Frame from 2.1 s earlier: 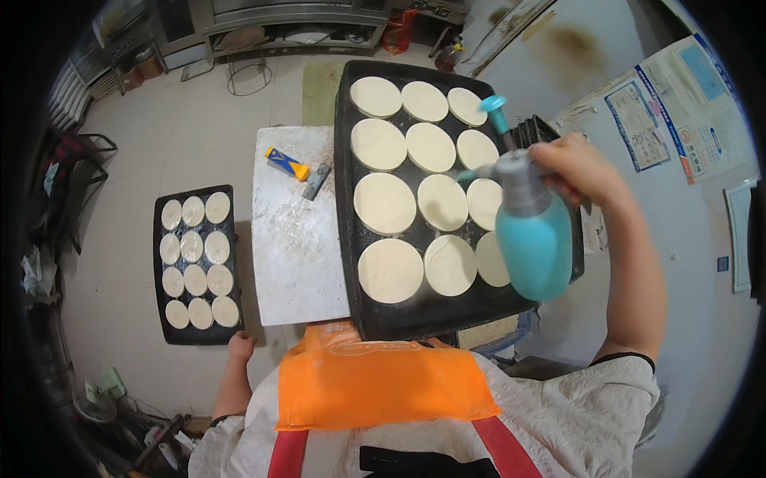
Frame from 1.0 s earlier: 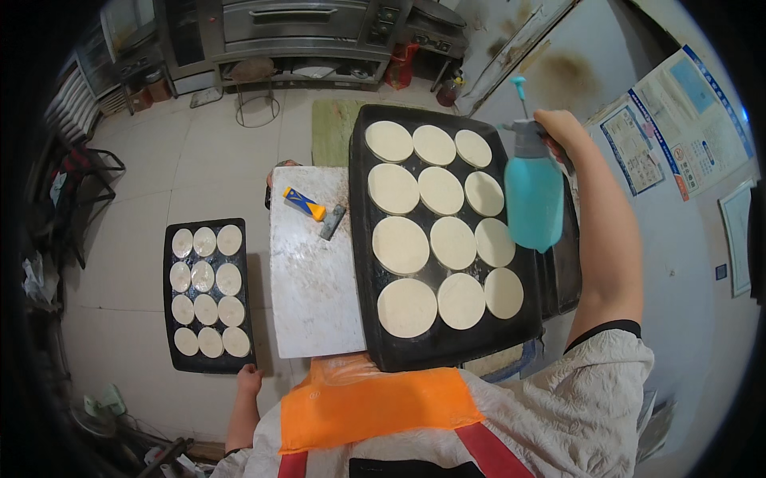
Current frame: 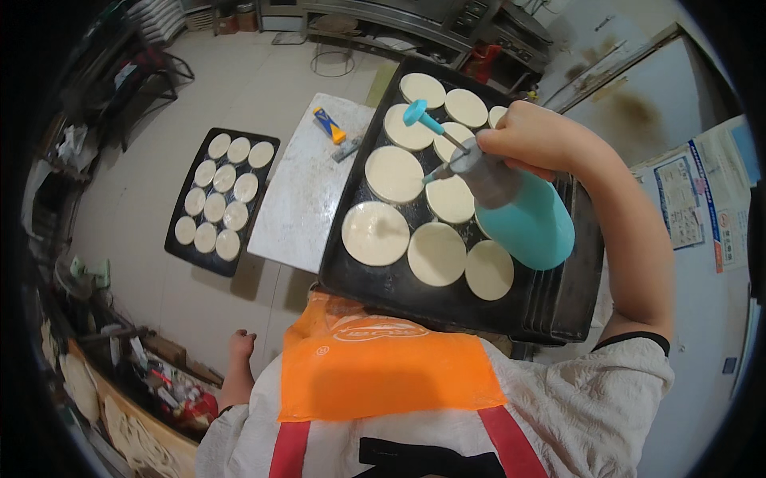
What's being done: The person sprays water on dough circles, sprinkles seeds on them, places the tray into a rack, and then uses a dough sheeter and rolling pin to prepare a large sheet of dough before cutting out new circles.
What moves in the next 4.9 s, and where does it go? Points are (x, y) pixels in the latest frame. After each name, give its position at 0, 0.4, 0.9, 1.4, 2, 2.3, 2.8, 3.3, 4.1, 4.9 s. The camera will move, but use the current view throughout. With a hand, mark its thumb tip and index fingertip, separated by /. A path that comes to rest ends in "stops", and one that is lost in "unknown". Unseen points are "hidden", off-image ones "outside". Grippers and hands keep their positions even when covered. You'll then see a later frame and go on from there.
teal pump spray bottle: (517, 207) (595, 276) (501, 387) (248, 354) hidden hidden hidden hidden hidden hidden
small steel bowl of sesame seeds: hidden hidden hidden outside outside outside outside (163, 448) (253, 259) (318, 225)
left hand: (254, 337)/(245, 333) (295, 373)/(283, 366) (212, 400)/(194, 394) (203, 456)/(193, 461) (215, 461)/(202, 462) (216, 461)/(204, 462) (170, 477)/outside (187, 455)/(183, 459) (263, 303)/(246, 294) (298, 265)/(287, 251)
right hand: (492, 144)/(523, 164) (600, 232)/(611, 250) (531, 388)/(536, 369) (264, 371)/(256, 354) (225, 417)/(221, 415) (224, 413)/(222, 409) (207, 263)/(206, 257) (175, 387)/(175, 383) (362, 217)/(352, 205) (506, 267)/(503, 258)

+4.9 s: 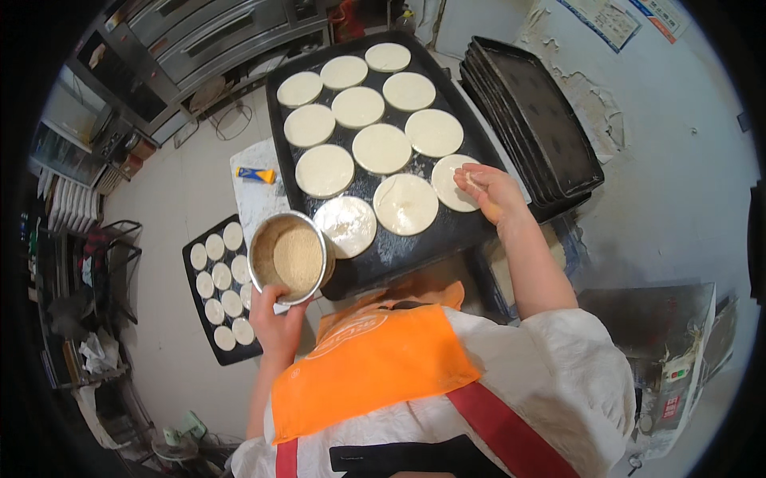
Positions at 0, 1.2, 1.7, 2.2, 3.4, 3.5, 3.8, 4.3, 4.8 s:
small steel bowl of sesame seeds: (290, 257) (295, 255) (292, 258) (293, 260) (319, 448) (339, 475) outside hidden hidden
left hand: (302, 297)/(285, 293) (314, 297)/(295, 292) (315, 298)/(296, 294) (317, 296)/(298, 292) (353, 449)/(346, 459) (365, 471)/outside outside (311, 396)/(302, 386) (337, 279)/(331, 289)
right hand: (474, 169)/(467, 164) (313, 111)/(308, 110) (404, 83)/(400, 79) (380, 46)/(374, 40) (295, 325)/(298, 329) (307, 312)/(308, 317) (329, 150)/(322, 138) (406, 111)/(407, 105) (491, 160)/(482, 153)

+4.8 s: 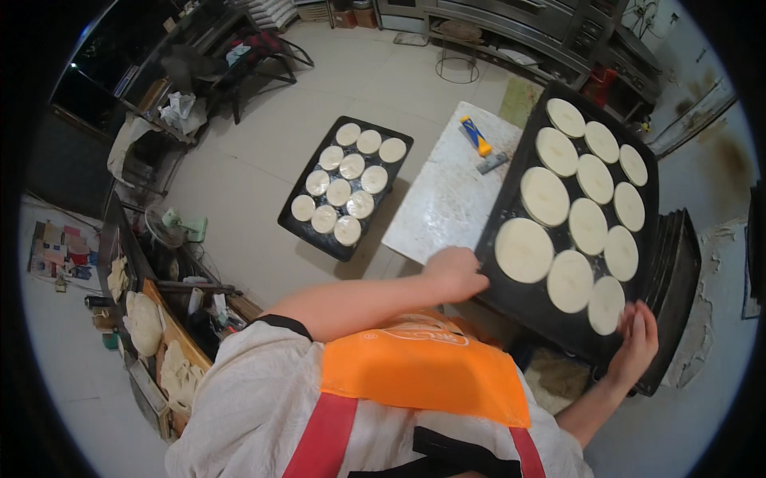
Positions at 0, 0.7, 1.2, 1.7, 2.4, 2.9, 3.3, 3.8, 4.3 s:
black baking tray with twelve dough circles: (579, 209) (518, 226) (438, 170) (314, 171) (330, 186) (334, 184) (324, 187) (278, 188) (267, 109)
left hand: (480, 281)/(463, 281) (455, 142)/(461, 160) (337, 162)/(354, 154) (246, 202)/(258, 195) (296, 219)/(299, 217) (304, 217)/(306, 219) (291, 210)/(294, 212) (244, 195)/(246, 202) (227, 126)/(228, 134)
right hand: (641, 315)/(639, 304) (405, 333)/(392, 321) (396, 325)/(419, 308) (363, 219)/(358, 221) (407, 209)/(423, 184) (407, 205)/(423, 185) (371, 227)/(388, 207) (319, 234)/(323, 239) (295, 134)/(299, 137)

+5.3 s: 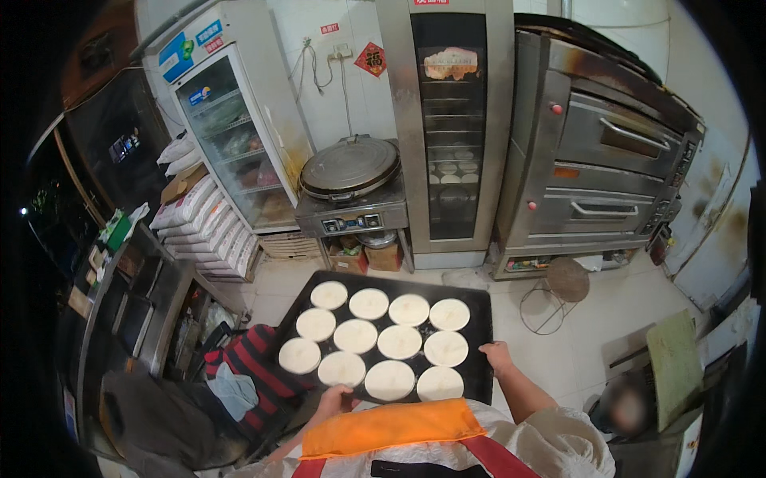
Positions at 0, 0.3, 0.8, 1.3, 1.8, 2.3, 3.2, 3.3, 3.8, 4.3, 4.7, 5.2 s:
black baking tray with twelve dough circles: (381, 341) (363, 244) (346, 188) (337, 190) (337, 190) (364, 192) (461, 196) (464, 190) (454, 166) (452, 152) (457, 147) hidden
steel and glass proofing cabinet door: (452, 131) (452, 131) (452, 131) (474, 133) (482, 142) (569, 154) (569, 154) (569, 154) (569, 154) (569, 154) (569, 154) (562, 141)
left hand: (349, 390)/(357, 385) (334, 288)/(332, 290) (336, 241)/(339, 238) (308, 245)/(311, 244) (307, 247)/(311, 244) (337, 239)/(343, 238) (423, 218)/(425, 217) (426, 212)/(429, 211) (420, 184)/(421, 189) (371, 230)/(373, 235) (423, 209)/(426, 215) (506, 272)/(516, 275)
right hand: (481, 349)/(479, 349) (452, 275)/(450, 276) (389, 235)/(392, 240) (412, 155)/(415, 151) (413, 178)/(420, 176) (404, 232)/(408, 233) (498, 258)/(505, 256) (499, 251)/(506, 250) (469, 220)/(469, 220) (456, 191)/(456, 193) (458, 271)/(462, 282) (425, 415)/(421, 417)

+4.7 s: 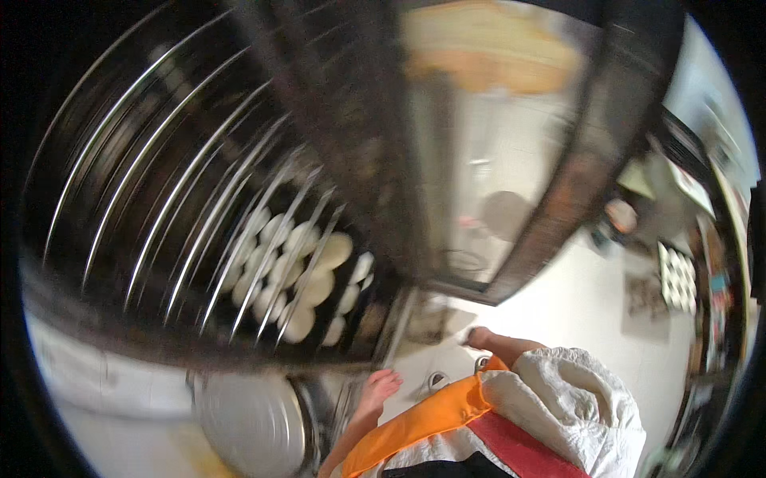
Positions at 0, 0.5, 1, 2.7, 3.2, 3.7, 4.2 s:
steel and glass proofing cabinet door: (503, 155) (426, 122) hidden hidden hidden hidden hidden
left hand: (388, 379)/(391, 374) (534, 307)/(535, 295) (546, 273)/(538, 264) unknown
right hand: (462, 348)/(469, 343) (592, 400)/(590, 403) (618, 409)/(617, 411) (743, 290)/(746, 284) (743, 258)/(743, 258) unknown

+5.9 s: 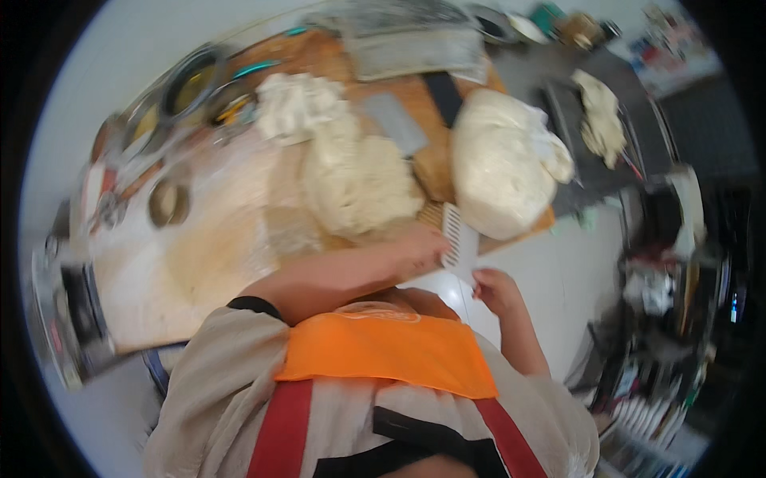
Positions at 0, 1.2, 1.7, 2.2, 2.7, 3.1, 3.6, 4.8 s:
small steel bowl of sesame seeds: (169, 203) (169, 203) (169, 203) (169, 203) (169, 203) (174, 184) (210, 126) (210, 126)
white plastic dough scraper: (458, 243) (159, 276) (124, 288) (133, 332) (135, 251) (186, 203) (260, 188) (214, 253)
metal ring dough cutter with bar handle: (110, 209) (110, 209) (110, 209) (110, 209) (110, 209) (110, 209) (109, 209) (103, 323)
left hand: (445, 247)/(441, 251) (186, 396)/(189, 395) (186, 400)/(188, 399) (143, 366)/(145, 365) (123, 321)/(124, 318) (121, 251)/(124, 245) (125, 198)/(131, 197) (120, 336)/(122, 339)
right hand: (475, 270)/(470, 271) (156, 268)/(159, 268) (138, 306)/(138, 300) (134, 322)/(135, 320) (144, 269)/(145, 266) (188, 213)/(190, 210) (257, 186)/(264, 182) (200, 247)/(203, 244)

